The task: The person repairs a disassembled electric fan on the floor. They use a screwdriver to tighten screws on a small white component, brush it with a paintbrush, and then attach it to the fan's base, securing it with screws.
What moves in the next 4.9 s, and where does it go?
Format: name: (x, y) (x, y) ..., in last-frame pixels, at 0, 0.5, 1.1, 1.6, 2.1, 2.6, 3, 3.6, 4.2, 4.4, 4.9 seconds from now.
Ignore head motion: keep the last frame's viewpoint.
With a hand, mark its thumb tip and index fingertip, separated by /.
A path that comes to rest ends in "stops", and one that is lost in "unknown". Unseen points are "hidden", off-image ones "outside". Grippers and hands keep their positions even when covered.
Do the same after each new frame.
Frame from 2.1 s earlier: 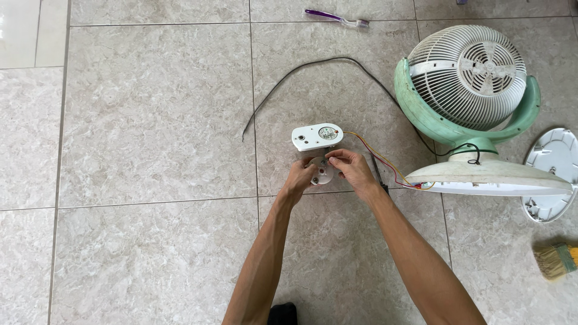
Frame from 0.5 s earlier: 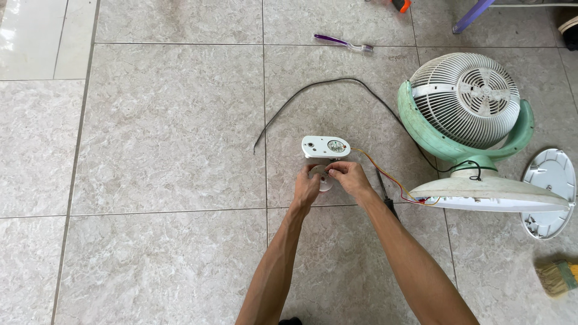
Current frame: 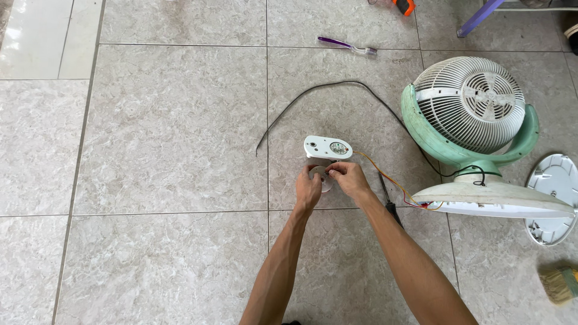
left hand: (316, 174)/(317, 168) (318, 176)/(319, 169) (330, 176)/(321, 168) stops
right hand: (330, 172)/(326, 172) (331, 173)/(328, 172) (333, 174)/(333, 171) (332, 171)/(332, 174) (335, 169)/(335, 175) (335, 174)/(335, 168) (334, 172)/(337, 170) (336, 168)/(333, 163) (337, 169)/(336, 161) (338, 169)/(338, 166) (335, 170)/(340, 169)

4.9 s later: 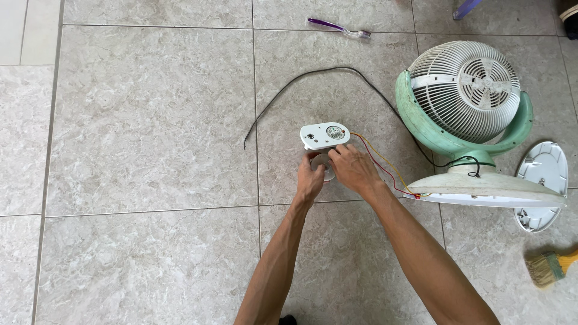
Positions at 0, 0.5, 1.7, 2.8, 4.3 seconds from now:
small white plastic motor assembly: (324, 147) (325, 148) (336, 150) (336, 150) (329, 147)
screwdriver with red and black handle: (389, 189) (389, 189) (389, 189) (433, 204) (369, 178)
left hand: (323, 165)/(318, 153) (323, 164)/(319, 152) (391, 168)/(394, 182) (365, 160)/(373, 182) (327, 168)/(314, 156)
right hand: (331, 162)/(336, 160) (330, 159)/(341, 164) (410, 188)/(411, 196) (386, 191)/(390, 180) (370, 171)/(362, 170)

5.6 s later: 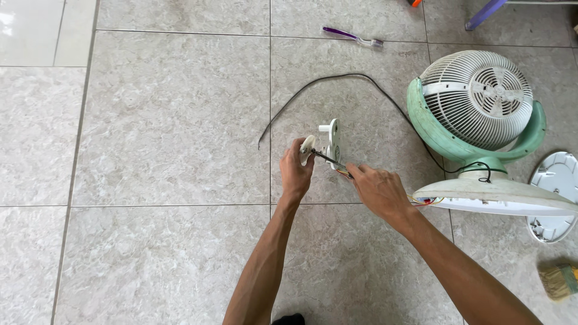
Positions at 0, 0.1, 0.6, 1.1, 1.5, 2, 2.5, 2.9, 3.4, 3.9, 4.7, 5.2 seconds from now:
right hand: (352, 179)/(351, 167) (350, 180)/(349, 167) (348, 174)/(347, 166) (349, 171)/(346, 160) (348, 173)/(347, 162) (350, 171)/(351, 163) (353, 174)/(358, 162) (351, 180)/(360, 160) (355, 178)/(364, 165) (355, 175)/(363, 161) (352, 176)/(361, 177) (353, 173)/(357, 179)

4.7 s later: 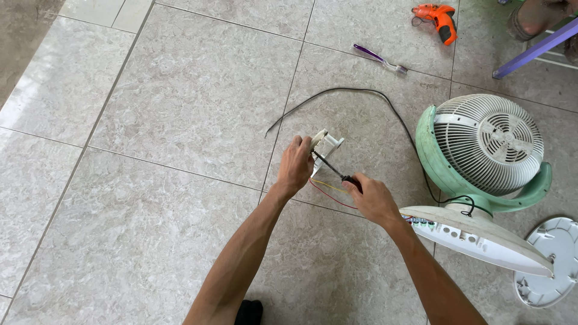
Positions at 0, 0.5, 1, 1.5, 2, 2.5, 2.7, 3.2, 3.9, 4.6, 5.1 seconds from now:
small white plastic motor assembly: (324, 148) (328, 146) (333, 146) (337, 146) (337, 147) (339, 148) (340, 149) (340, 151) (343, 155) (345, 168) (338, 165)
screwdriver with red and black handle: (347, 180) (346, 182) (347, 185) (346, 189) (350, 187) (348, 190) (352, 191) (353, 191) (356, 191) (356, 199) (347, 197)
left hand: (309, 155)/(309, 147) (310, 155)/(311, 146) (315, 154)/(317, 144) (319, 152)/(322, 144) (320, 153)/(323, 143) (322, 153)/(325, 143) (321, 155)/(325, 145) (322, 156)/(325, 147) (333, 163)/(330, 150) (349, 151)/(341, 147) (337, 142)/(339, 157)
right hand: (344, 186)/(353, 191) (345, 184)/(348, 191) (346, 188)/(348, 199) (346, 189)/(344, 205) (347, 190)/(347, 198) (345, 191)/(346, 203) (341, 200)/(359, 193) (343, 198)/(359, 192) (346, 195)/(356, 192) (350, 205)/(356, 199) (339, 203)/(344, 194)

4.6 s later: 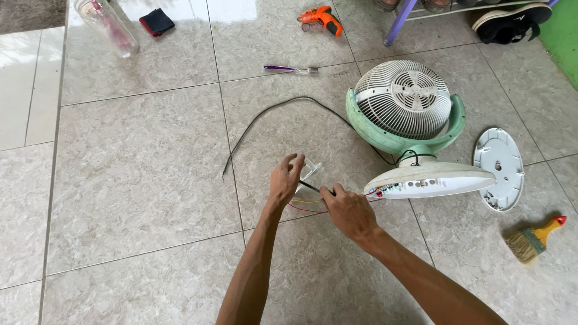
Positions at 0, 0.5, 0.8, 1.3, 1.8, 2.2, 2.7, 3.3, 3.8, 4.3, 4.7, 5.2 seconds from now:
small white plastic motor assembly: (306, 172) (300, 172) (301, 174) (307, 169) (310, 170) (290, 174) (287, 175) (284, 174) (311, 171) (396, 178) (457, 191) (498, 200)
screwdriver with red and black handle: (325, 193) (319, 197) (319, 196) (323, 188) (324, 190) (329, 186) (320, 182) (335, 168) stops
left hand: (302, 156)/(294, 156) (289, 153)/(297, 165) (286, 153)/(297, 162) (292, 147)/(307, 155) (296, 149)/(308, 159) (269, 153)/(287, 160) (262, 161)/(281, 165) (257, 168)/(277, 165) (285, 161)/(297, 167) (377, 158)/(375, 179) (448, 174)/(438, 175) (496, 174)/(489, 177)
right hand: (325, 201)/(328, 193) (315, 203)/(316, 194) (314, 203)/(319, 194) (319, 188)/(326, 190) (319, 189)/(324, 198) (319, 191)/(330, 194) (313, 186)/(320, 177) (279, 181)/(306, 158) (303, 185)/(328, 154) (383, 192)/(419, 166) (450, 196)/(475, 177) (482, 211)/(521, 188)

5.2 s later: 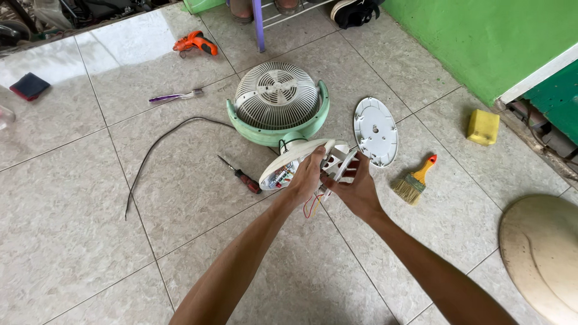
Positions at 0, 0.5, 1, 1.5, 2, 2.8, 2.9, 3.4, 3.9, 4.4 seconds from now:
small white plastic motor assembly: (337, 166) (347, 167) (353, 166) (364, 167) (371, 171) (377, 182) (376, 183) (369, 189) (361, 192) (361, 193)
paintbrush with yellow handle and red tip: (415, 181) (415, 181) (415, 181) (415, 181) (415, 181) (415, 181) (419, 179) (410, 176) (382, 170) (366, 168)
left hand: (320, 147)/(332, 149) (334, 145)/(342, 139) (337, 151)/(347, 139) (367, 169)/(353, 153) (374, 186)/(366, 157) (382, 204)/(377, 171) (382, 205)/(376, 172) (375, 213)/(375, 180) (377, 213)/(369, 187) (376, 213)/(369, 186)
right hand: (323, 181)/(354, 150) (336, 178)/(359, 152) (340, 187)/(365, 149) (349, 187)/(379, 153) (371, 189)/(384, 162) (404, 173)/(414, 170) (412, 176)/(435, 166) (406, 172)/(410, 173) (381, 170)/(386, 170) (368, 167)/(370, 165)

